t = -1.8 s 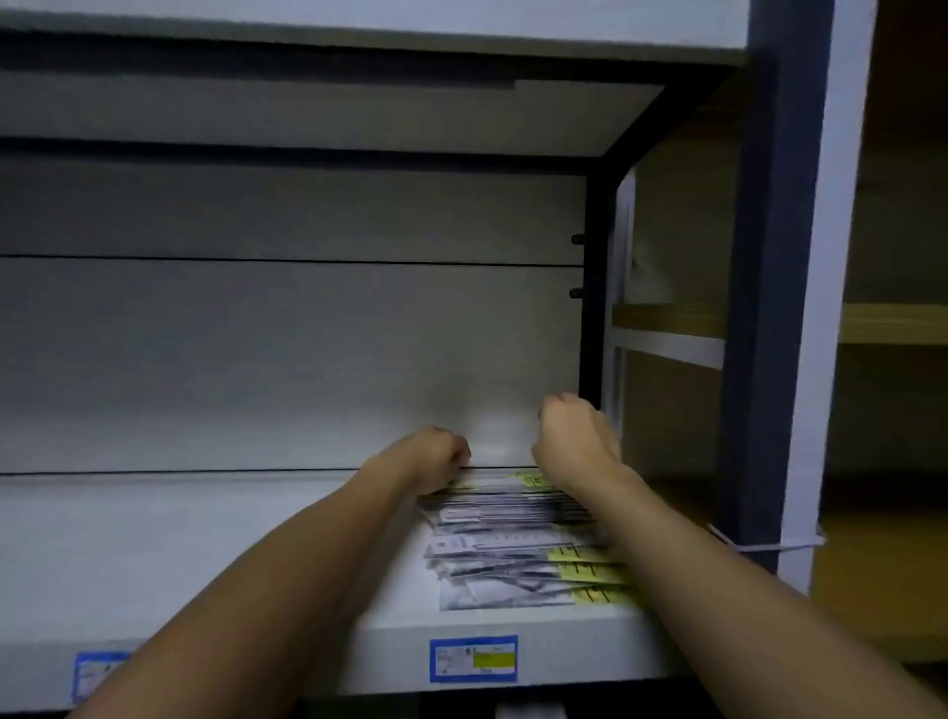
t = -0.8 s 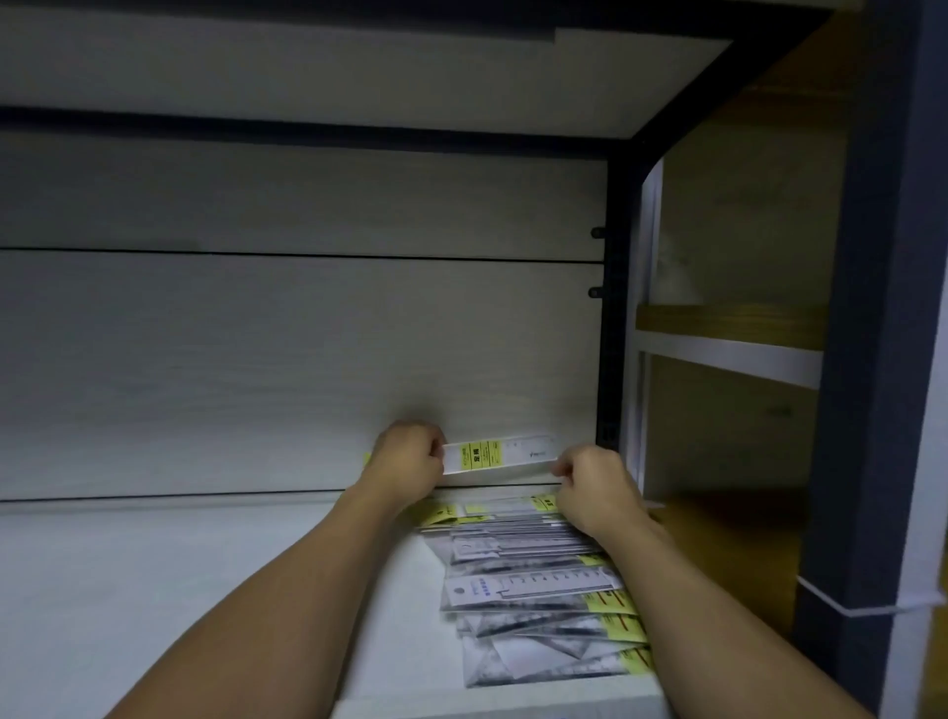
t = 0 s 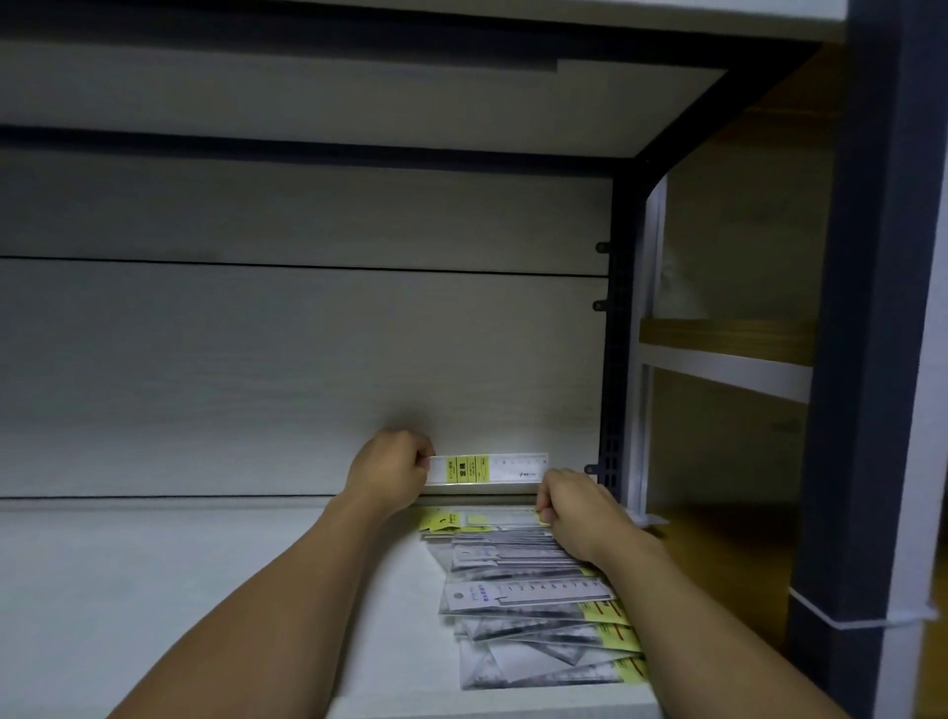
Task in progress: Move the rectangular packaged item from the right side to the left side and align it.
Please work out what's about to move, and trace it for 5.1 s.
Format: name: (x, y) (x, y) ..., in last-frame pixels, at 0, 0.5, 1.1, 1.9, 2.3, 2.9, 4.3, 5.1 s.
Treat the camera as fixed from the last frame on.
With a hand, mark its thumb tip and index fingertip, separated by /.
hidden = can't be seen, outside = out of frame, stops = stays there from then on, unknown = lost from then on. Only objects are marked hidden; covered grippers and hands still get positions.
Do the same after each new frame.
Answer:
clear packaged ruler with yellow label: (452, 470) (447, 470) (401, 457) (188, 471) (155, 477) (16, 486) outside outside
clear packaged ruler with yellow tab: (518, 519) (529, 516) (530, 495) (354, 480) (326, 493) (266, 470) (69, 493) outside
left hand: (415, 461)/(428, 470) (407, 463)/(424, 468) (357, 451)/(377, 455) (139, 453)/(163, 464) (110, 461)/(125, 474) outside outside outside
right hand: (568, 512)/(543, 512) (555, 508)/(535, 504) (537, 478)/(526, 482) (372, 473)/(356, 471) (345, 485)/(330, 489) (284, 468)/(276, 457) (81, 486)/(73, 493) outside

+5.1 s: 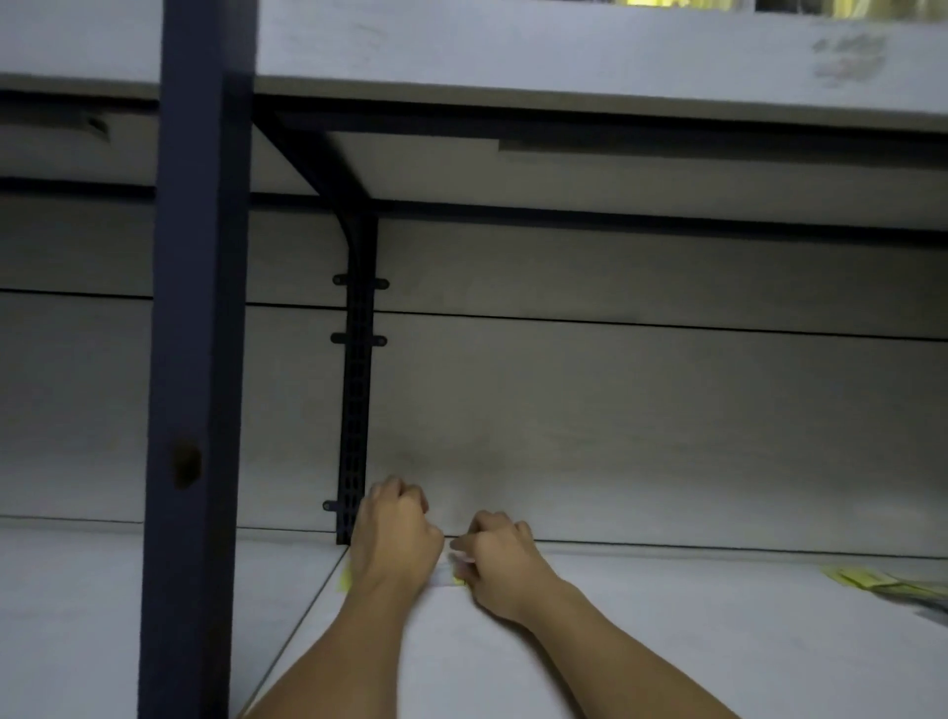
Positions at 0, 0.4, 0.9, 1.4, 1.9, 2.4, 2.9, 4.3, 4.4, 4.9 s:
left hand: (412, 526)/(420, 509) (441, 519)/(459, 502) (560, 516)/(567, 511) (715, 554)/(716, 551) (734, 544)/(737, 544) (852, 541)/(852, 543) (941, 574)/(932, 575) (884, 545)/(891, 543) stops
right hand: (467, 556)/(460, 554) (513, 516)/(497, 496) (721, 553)/(681, 536) (834, 573)/(790, 562) (876, 570)/(820, 553) outside outside outside outside outside

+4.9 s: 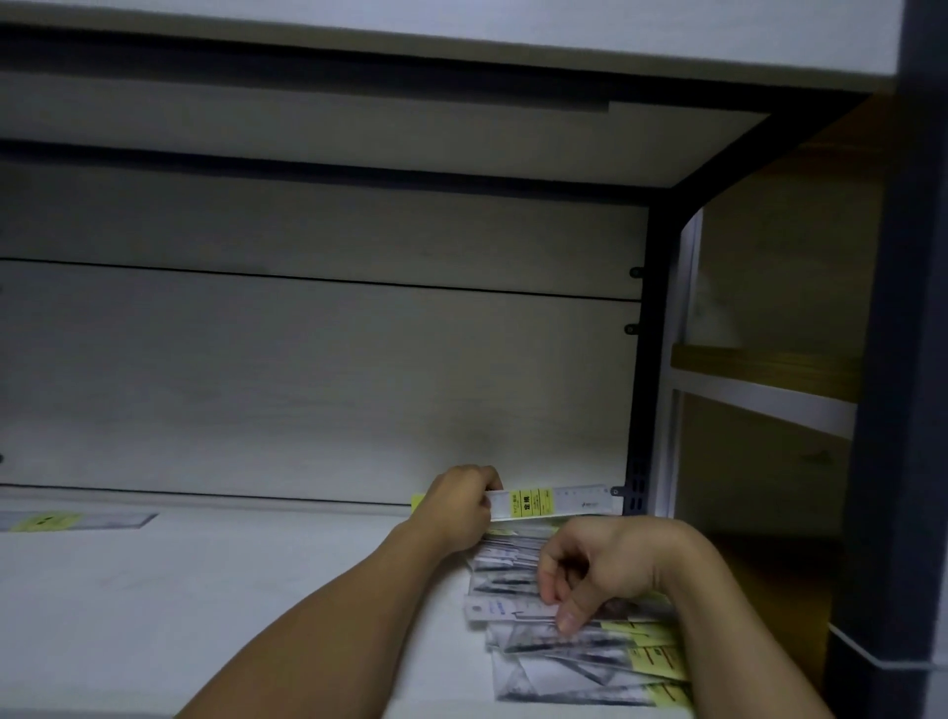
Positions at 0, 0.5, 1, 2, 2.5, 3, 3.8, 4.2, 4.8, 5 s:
clear packaged ruler with yellow label: (515, 504) (483, 481) (398, 467) (227, 464) (135, 454) (66, 440) (84, 440) (132, 509) (82, 516) (82, 516)
ruler in white sleeve with blue print: (558, 609) (551, 570) (471, 514) (290, 478) (186, 472) (23, 509) (41, 514) hidden hidden hidden
left hand: (476, 495)/(494, 495) (449, 475)/(467, 475) (346, 462)/(376, 465) (162, 455)/(187, 460) (47, 442)/(70, 449) outside outside (17, 492)/(47, 502) (114, 481)/(146, 476) (182, 482)/(202, 478)
right hand: (558, 631)/(543, 602) (533, 586)/(526, 558) (476, 508)/(455, 518) (294, 469)/(275, 479) (197, 459)/(171, 474) (43, 494)/(8, 507) (117, 478)/(102, 490) (183, 488)/(191, 494) (197, 510)/(200, 500) (241, 517)/(241, 504)

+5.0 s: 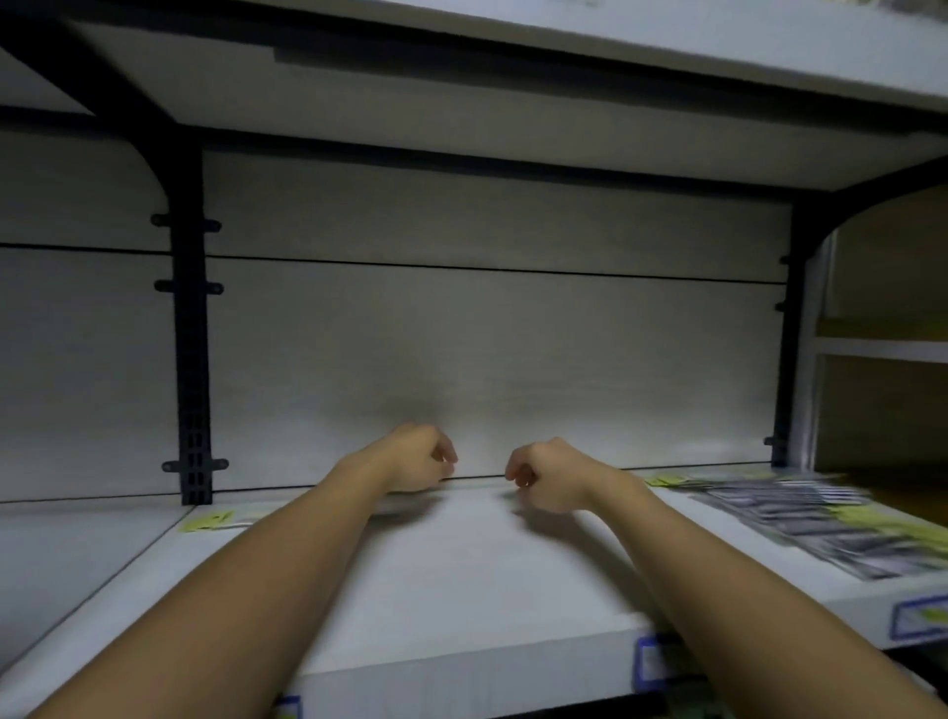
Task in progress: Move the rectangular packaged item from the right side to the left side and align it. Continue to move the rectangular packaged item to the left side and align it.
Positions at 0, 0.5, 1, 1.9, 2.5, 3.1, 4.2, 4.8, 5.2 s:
clear packaged ruler with yellow label: hidden hidden hidden hidden (745, 477) (705, 428) (701, 427) (591, 440) (529, 445)
clear packaged ruler with yellow tab: hidden hidden hidden hidden hidden (767, 477) (806, 466) (719, 448) (684, 458)
left hand: (450, 466)/(452, 462) (575, 464)/(570, 462) (594, 464)/(588, 460) (723, 448)/(719, 445) (719, 479)/(714, 467) (669, 438)/(669, 432) (653, 428)/(664, 429) (540, 435)/(557, 439) (481, 441)/(497, 442)
right hand: (530, 488)/(510, 480) (632, 481)/(613, 467) (666, 460)/(646, 451) (784, 453)/(752, 447) (796, 451)/(775, 440) (786, 482)/(763, 484) (773, 453)/(765, 459) (692, 435)/(678, 436) (657, 445)/(645, 446)

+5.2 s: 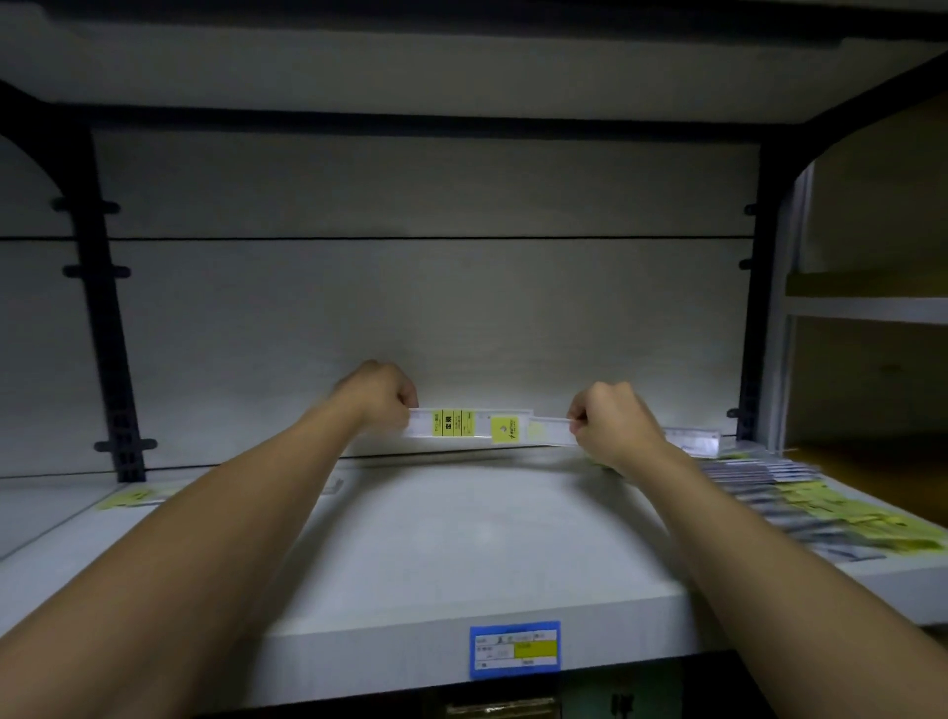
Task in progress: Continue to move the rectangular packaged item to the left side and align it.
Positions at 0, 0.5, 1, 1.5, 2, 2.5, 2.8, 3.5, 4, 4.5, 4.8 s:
clear packaged ruler with yellow label: (436, 422) (391, 429) (267, 440) (227, 490) (227, 499) stops
clear packaged ruler with yellow tab: (604, 434) (566, 435) (467, 421) (340, 435) (345, 463) (248, 485) (240, 489) (221, 497) stops
left hand: (394, 419)/(407, 420) (348, 421)/(366, 423) (215, 437)/(245, 440) (174, 480)/(206, 480) (148, 453)/(183, 436) (136, 452)/(169, 431) (152, 457)/(174, 426) (323, 431)/(335, 420) (467, 462)/(468, 452) (484, 465)/(486, 453) (493, 440)/(497, 435)
right hand: (580, 421)/(569, 422) (543, 425)/(533, 430) (426, 413)/(410, 415) (279, 429)/(266, 430) (284, 464)/(265, 467) (186, 483)/(182, 480) (192, 481)/(203, 464) (389, 449)/(380, 434) (533, 466)/(513, 462) (532, 469)/(507, 459) (571, 457)/(535, 441)

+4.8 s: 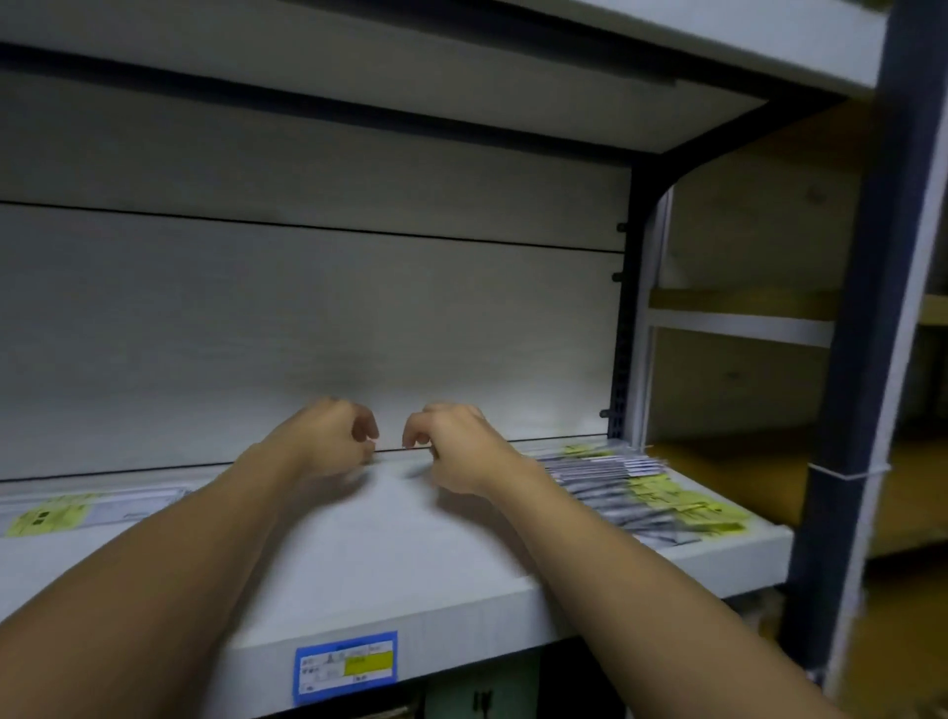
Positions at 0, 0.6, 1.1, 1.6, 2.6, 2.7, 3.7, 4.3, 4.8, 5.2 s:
short packaged ruler with blue print: hidden hidden (569, 478) (574, 472) (495, 431) (495, 430) (500, 426) (426, 403) (271, 395) (235, 412)
packaged set square kit: hidden hidden hidden (605, 501) (596, 497) (596, 495) (620, 460) (588, 425) (427, 428) (393, 477)
left hand: (369, 442)/(375, 437) (488, 430)/(510, 429) (555, 459)/(559, 461) (543, 465)/(560, 471) (506, 432)/(507, 421) (505, 434)/(507, 423) (503, 431)/(512, 427) (429, 397)/(438, 395) (275, 391)/(285, 395) (238, 407)/(246, 409)
right hand: (445, 458)/(410, 443) (626, 439)/(592, 432) (638, 433)/(621, 410) (643, 433)/(628, 411) (602, 484)/(590, 488) (594, 486)/(585, 485) (600, 456)/(604, 445) (563, 419)/(576, 418) (408, 424)/(415, 416) (361, 480)/(368, 461)

